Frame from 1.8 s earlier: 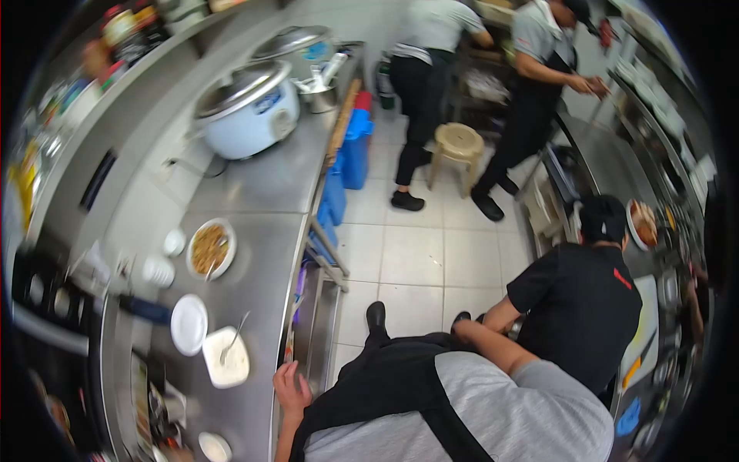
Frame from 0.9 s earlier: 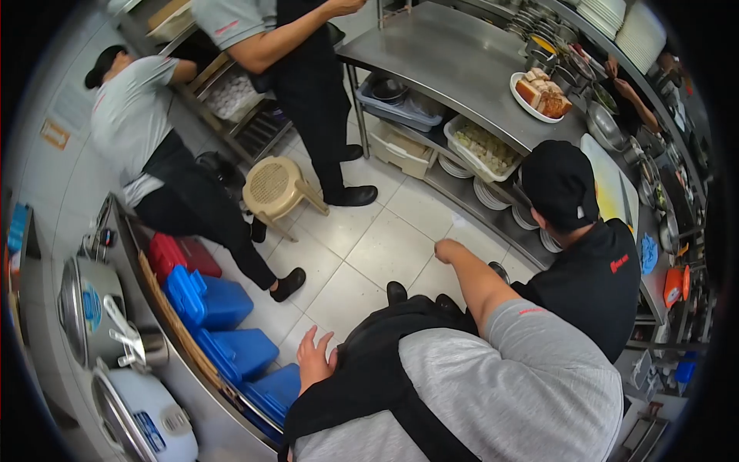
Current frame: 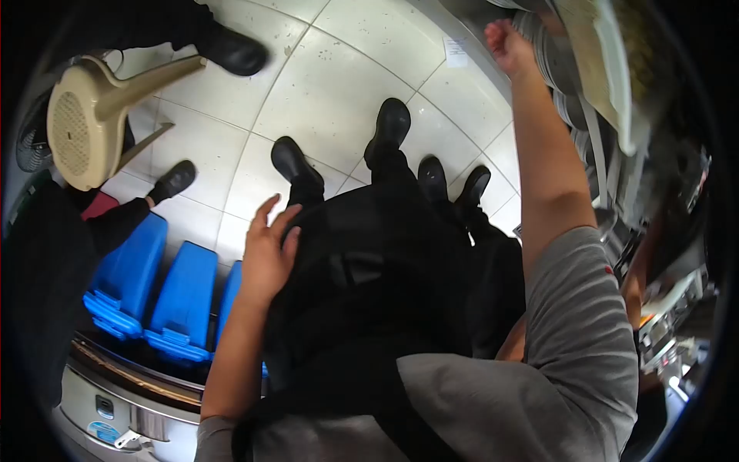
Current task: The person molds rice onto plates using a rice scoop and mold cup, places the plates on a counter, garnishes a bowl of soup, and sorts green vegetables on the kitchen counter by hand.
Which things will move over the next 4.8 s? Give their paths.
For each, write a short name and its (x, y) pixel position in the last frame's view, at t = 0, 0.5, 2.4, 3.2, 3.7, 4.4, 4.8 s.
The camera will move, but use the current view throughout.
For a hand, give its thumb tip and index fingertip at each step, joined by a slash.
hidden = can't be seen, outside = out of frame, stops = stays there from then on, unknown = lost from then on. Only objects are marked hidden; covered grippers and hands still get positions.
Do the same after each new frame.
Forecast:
round white plate: hidden hidden (387, 86) (271, 212) (231, 369) (301, 432) (279, 440)
round white plate: hidden hidden hidden (456, 98) (162, 380) (227, 442) (243, 428)
left hand: (295, 230)/(295, 207) (373, 129)/(376, 108) (300, 89)/(316, 87) (210, 266)/(224, 251) (255, 395)/(247, 384) (333, 442)/(322, 435) (311, 451)/(301, 443)
right hand: (503, 19)/(489, 22) (519, 6)/(513, 2) (526, 27)/(487, 30) (488, 141)/(483, 130) (171, 381)/(183, 353) (205, 434)/(209, 427) (228, 426)/(233, 419)

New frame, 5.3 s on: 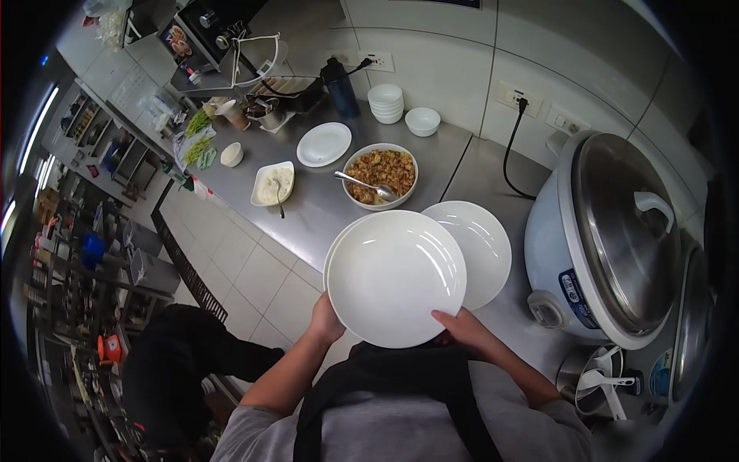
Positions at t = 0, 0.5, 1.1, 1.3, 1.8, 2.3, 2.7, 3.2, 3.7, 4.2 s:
round white plate: (397, 278) (412, 267) (430, 273) (406, 270) (340, 279) (326, 272) (367, 312) (450, 322) (493, 307) (493, 307)
round white plate: (388, 275) (336, 261) (350, 235) (348, 215) (341, 207) stops
round white plate: (471, 249) (471, 249) (471, 249) (471, 249) (471, 249) (471, 249) (461, 235) (457, 190) stops
left hand: (336, 284)/(354, 281) (299, 260)/(318, 263) (307, 227)/(325, 233) (308, 212)/(322, 216) (299, 215)/(307, 212) (279, 254)/(305, 249) (295, 301)/(313, 287) (364, 313)/(373, 303) (409, 314)/(387, 296) (603, 376)/(612, 372)
right hand: (438, 311)/(432, 315) (446, 308)/(438, 309) (447, 320)/(440, 322) (429, 314)/(424, 316) (380, 313)/(374, 320) (381, 306)/(376, 302) (458, 288)/(449, 272) (573, 404)/(572, 397) (609, 402)/(609, 395) (608, 415)/(608, 408)

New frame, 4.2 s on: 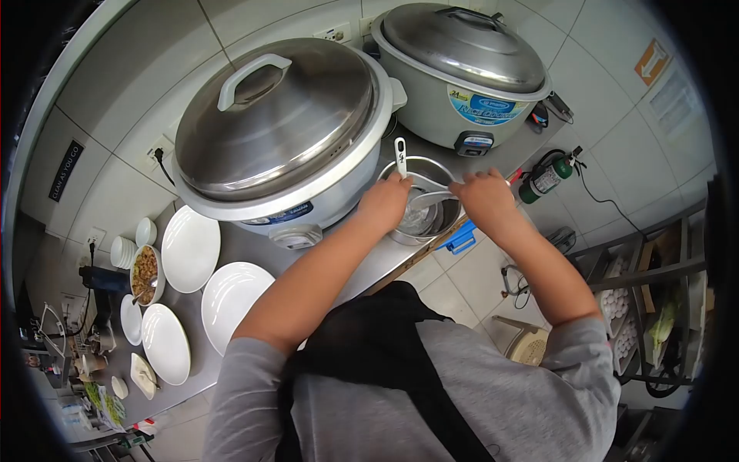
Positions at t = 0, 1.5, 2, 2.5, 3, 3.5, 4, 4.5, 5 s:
small white rice paddle: (434, 199) outside (438, 7) outside (340, 26) (287, 86) (246, 147) (284, 172) (209, 58)
steel rice cooker lid with white handle: (274, 115) (365, 38) (454, 46) (448, 45) stops
metal rice mold cup: hidden hidden hidden hidden (349, 108) (183, 118) (191, 117) (225, 133) (218, 126)
left hand: (403, 195)/(410, 180) (404, 214)/(415, 202) (410, 210)/(422, 202) (408, 214)/(414, 207) (310, 128)/(318, 93) (164, 130)/(162, 124) (167, 124)/(169, 117) (201, 119)/(204, 121) (182, 122)/(202, 120)
right hand: (466, 198)/(459, 194) outside (470, 17)/(469, 5) (434, 5)/outside (361, 18)/(365, 12) (234, 103)/(239, 96) (254, 133)/(257, 129) (299, 153)/(301, 152) (237, 58)/(239, 51)

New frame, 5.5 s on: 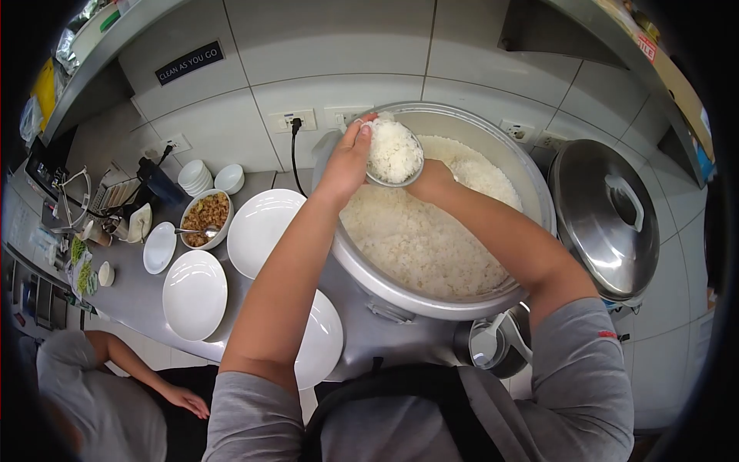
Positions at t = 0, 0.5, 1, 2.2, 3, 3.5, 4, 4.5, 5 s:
small white rice paddle: (413, 166) (393, 238) (443, 235) (447, 267) (407, 156) (394, 162) (403, 158) (455, 148) (401, 170)
metal rice mold cup: (391, 156) (396, 159) (401, 166) (401, 165) (390, 165) (387, 164) (392, 176) (392, 151) (395, 188)
left hand: (368, 127)/(378, 119) (368, 126)/(382, 122) (375, 132)/(391, 131) (369, 128)/(386, 129) (361, 134)/(369, 139) (359, 130)/(367, 132) (374, 136)/(378, 137) (358, 134)/(359, 127) (370, 151)/(374, 149)
right hand: (403, 174)/(410, 173) (416, 243)/(425, 233) (462, 247)/(470, 246) (460, 282)/(470, 269) (444, 183)/(439, 160) (409, 183)/(429, 182) (414, 172)/(428, 182) (456, 154)/(458, 189) (404, 187)/(426, 206)

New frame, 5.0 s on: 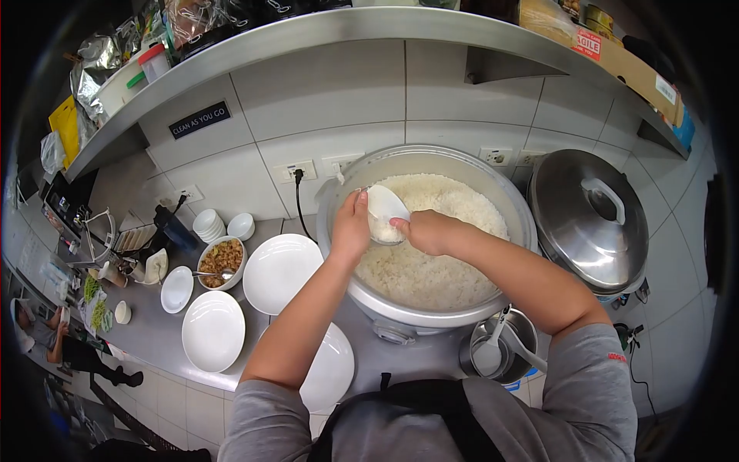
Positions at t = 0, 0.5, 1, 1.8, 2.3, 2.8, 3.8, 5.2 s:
small white rice paddle: (388, 207) (393, 221) (406, 194) (456, 233) (454, 239) (453, 240) (639, 224) (453, 183)
steel rice cooker lid with white handle: (589, 219) (589, 219) (589, 219) (589, 219) (589, 219) (589, 219) (595, 254) (582, 217)
metal rice mold cup: (383, 222) (385, 217) (375, 198) (319, 220) (287, 363) (327, 368) stops
left hand: (361, 194)/(365, 191) (361, 193)/(364, 192) (352, 186)/(354, 177) (275, 215)/(289, 200) (288, 367)/(277, 349) (433, 361)/(434, 356) (512, 349)/(527, 345) (370, 204)/(359, 187)
right hand: (391, 220)/(414, 235) (402, 234)/(424, 234) (413, 208)/(419, 228) (472, 251)/(490, 236) (468, 256)/(488, 247) (468, 254)/(487, 246) (621, 250)/(639, 253) (475, 182)/(476, 182)

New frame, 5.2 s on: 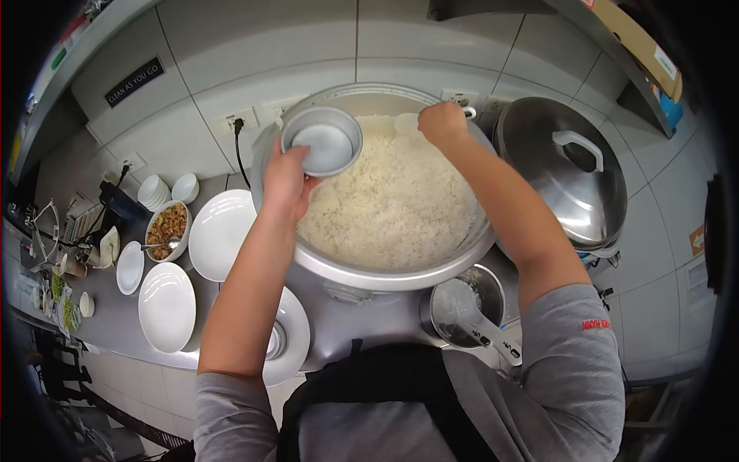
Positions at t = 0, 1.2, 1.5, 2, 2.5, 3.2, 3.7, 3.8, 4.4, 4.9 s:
small white rice paddle: (410, 124) (388, 153) (370, 95) (323, 199) (406, 232) (366, 128) (377, 230) (384, 235) (346, 109) (382, 114)
metal rice mold cup: (322, 141) (338, 169) (328, 160) (312, 143) (321, 149) (325, 150) (316, 146) (316, 147) (319, 152) (312, 146)
left hand: (308, 148)/(297, 129) (317, 146)/(321, 146) (293, 141)/(308, 139) (275, 134)/(279, 125) (285, 134)/(286, 126) (284, 140)/(291, 135) (274, 136)/(282, 127) (276, 137)/(284, 127) (280, 139)/(290, 132) (273, 140)/(288, 131)
right hand: (435, 123)/(437, 123) (427, 156)/(424, 149) (401, 109)/(407, 107) (337, 206)/(349, 196) (423, 231)/(428, 228) (399, 164)/(389, 142) (393, 230)/(411, 219) (400, 242)/(420, 232) (375, 139)/(379, 129) (403, 137)/(398, 124)

